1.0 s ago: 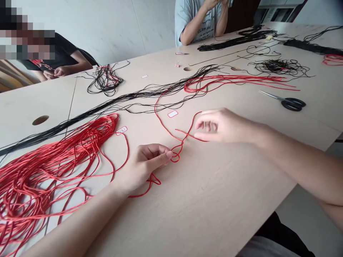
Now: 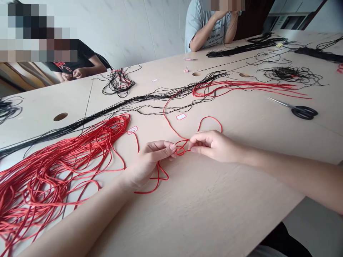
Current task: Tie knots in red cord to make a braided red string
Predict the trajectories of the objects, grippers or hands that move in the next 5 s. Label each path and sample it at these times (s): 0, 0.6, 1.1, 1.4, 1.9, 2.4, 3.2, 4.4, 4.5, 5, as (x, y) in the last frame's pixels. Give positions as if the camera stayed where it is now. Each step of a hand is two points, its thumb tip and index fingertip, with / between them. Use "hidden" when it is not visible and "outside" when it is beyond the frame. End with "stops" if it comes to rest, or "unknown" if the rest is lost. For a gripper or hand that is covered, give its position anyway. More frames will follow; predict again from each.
red cord with braided knots: (180, 148) (185, 151) (177, 141) (177, 142) (181, 147) (190, 164) (180, 153) (185, 154) (186, 152) (192, 134)
left hand: (175, 148)/(178, 153) (183, 152)/(185, 156) (175, 142)/(175, 147) (175, 143)/(175, 148) (177, 148)/(177, 153) (191, 162)/(190, 169) (180, 149)/(180, 159) (185, 152)/(185, 157) (187, 150)/(186, 155) (197, 134)/(195, 142)
right hand: (191, 150)/(190, 152) (188, 155)/(200, 160) unknown

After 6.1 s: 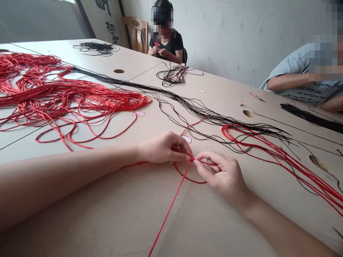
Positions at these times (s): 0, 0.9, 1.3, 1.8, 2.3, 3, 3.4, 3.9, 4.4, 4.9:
red cord with braided knots: (192, 159) (193, 162) (193, 163) (191, 155) (190, 143) (197, 158) (196, 155) (195, 160) stops
left hand: (191, 159)/(193, 161) (196, 170)/(195, 166) (197, 171)/(192, 167) (197, 159)/(191, 160) (198, 145)/(190, 152) (198, 163)/(196, 161) (196, 158)/(193, 161) (196, 161)/(193, 164) stops
right hand: (198, 164)/(196, 162) (199, 168)/(196, 163) (199, 167)/(196, 164) (194, 166)/(205, 164) (215, 151)/(209, 155) (202, 159)/(197, 154) (204, 159)/(197, 156) (200, 164)/(197, 164) (202, 163)/(199, 161) (203, 164)/(198, 160)

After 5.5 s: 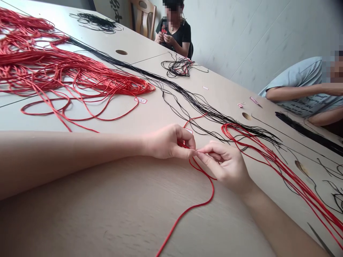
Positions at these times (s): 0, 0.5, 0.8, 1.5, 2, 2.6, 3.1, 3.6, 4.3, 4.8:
red cord with braided knots: (196, 151) (195, 141) (197, 145) (199, 148) (195, 141) (194, 151) (197, 154) (197, 153) (199, 152) (197, 150)
left hand: (197, 156)/(192, 158) (199, 142)/(190, 148) (201, 146)/(192, 152) (203, 146)/(196, 156) (196, 144)/(190, 146) (197, 165)/(194, 161) (199, 159)/(188, 163) (194, 158)/(187, 160) (205, 158)/(191, 162) (201, 156)/(191, 159)
right hand: (200, 157)/(199, 160) (207, 150)/(207, 146) (197, 151)/(192, 151) (205, 149)/(205, 154) (230, 137)/(232, 149) (202, 153)/(202, 156) (201, 156)/(211, 164) (203, 152)/(201, 154) (208, 150)/(207, 153) (199, 161)/(195, 167)

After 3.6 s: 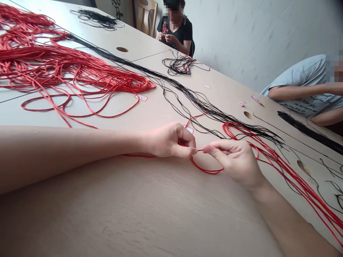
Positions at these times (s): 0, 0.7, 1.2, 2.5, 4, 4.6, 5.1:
red cord with braided knots: (197, 151) (199, 150) (198, 148) (195, 158) (197, 145) (193, 136) (194, 135)
left hand: (194, 155)/(187, 158) (205, 155)/(191, 159) (202, 153)/(191, 157) (196, 167)/(191, 168) (201, 147)/(193, 153) (194, 138)/(186, 145) (196, 138)/(189, 144)
right hand: (204, 149)/(202, 152) (209, 148)/(207, 151) (200, 159)/(195, 165) (208, 154)/(205, 146) (206, 150)/(205, 161) (209, 159)/(215, 158) (216, 146)/(213, 146)

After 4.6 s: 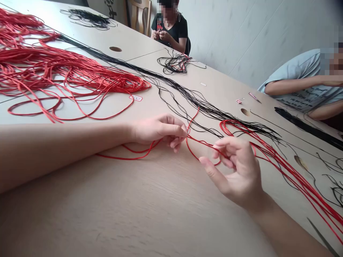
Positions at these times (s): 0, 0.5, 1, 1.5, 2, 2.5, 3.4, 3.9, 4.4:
red cord with braided knots: (188, 136) (190, 135) (194, 145) (194, 153) (192, 153) (192, 148) (193, 146) stops
left hand: (189, 138)/(181, 146) (191, 138)/(185, 144) (194, 151)/(192, 149) (192, 155)/(192, 157) (190, 154)/(189, 159) (192, 148)/(187, 154) (191, 146)/(190, 152) stops
right hand: (206, 159)/(211, 158) (213, 146)/(210, 146) (201, 153)/(201, 160) (196, 160)/(205, 168) (319, 114)/(288, 144) (213, 156)/(212, 152) outside/(302, 166) (267, 151)/(260, 147) (243, 175)/(242, 178)

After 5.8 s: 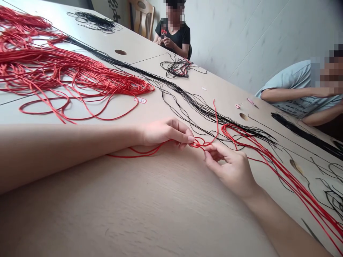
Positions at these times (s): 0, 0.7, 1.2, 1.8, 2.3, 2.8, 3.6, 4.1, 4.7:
red cord with braided knots: (196, 143) (198, 152) (196, 147) (198, 139) (195, 138) (198, 146) (197, 171) (198, 147) (196, 147)
left hand: (195, 142)/(190, 148) (196, 155)/(195, 158) (198, 146)/(193, 151) (199, 141)/(194, 147) (199, 134)/(195, 140) (202, 141)/(198, 148) (198, 178)/(190, 181) (201, 149)/(196, 156) (198, 144)/(195, 151)
right hand: (208, 155)/(205, 154) (193, 166)/(197, 162) (206, 171)/(210, 182) (192, 174)/(205, 182) (194, 190)/(202, 200) (203, 157)/(202, 150) (219, 149)/(217, 148) (192, 168)/(189, 170) (198, 173)/(202, 182)

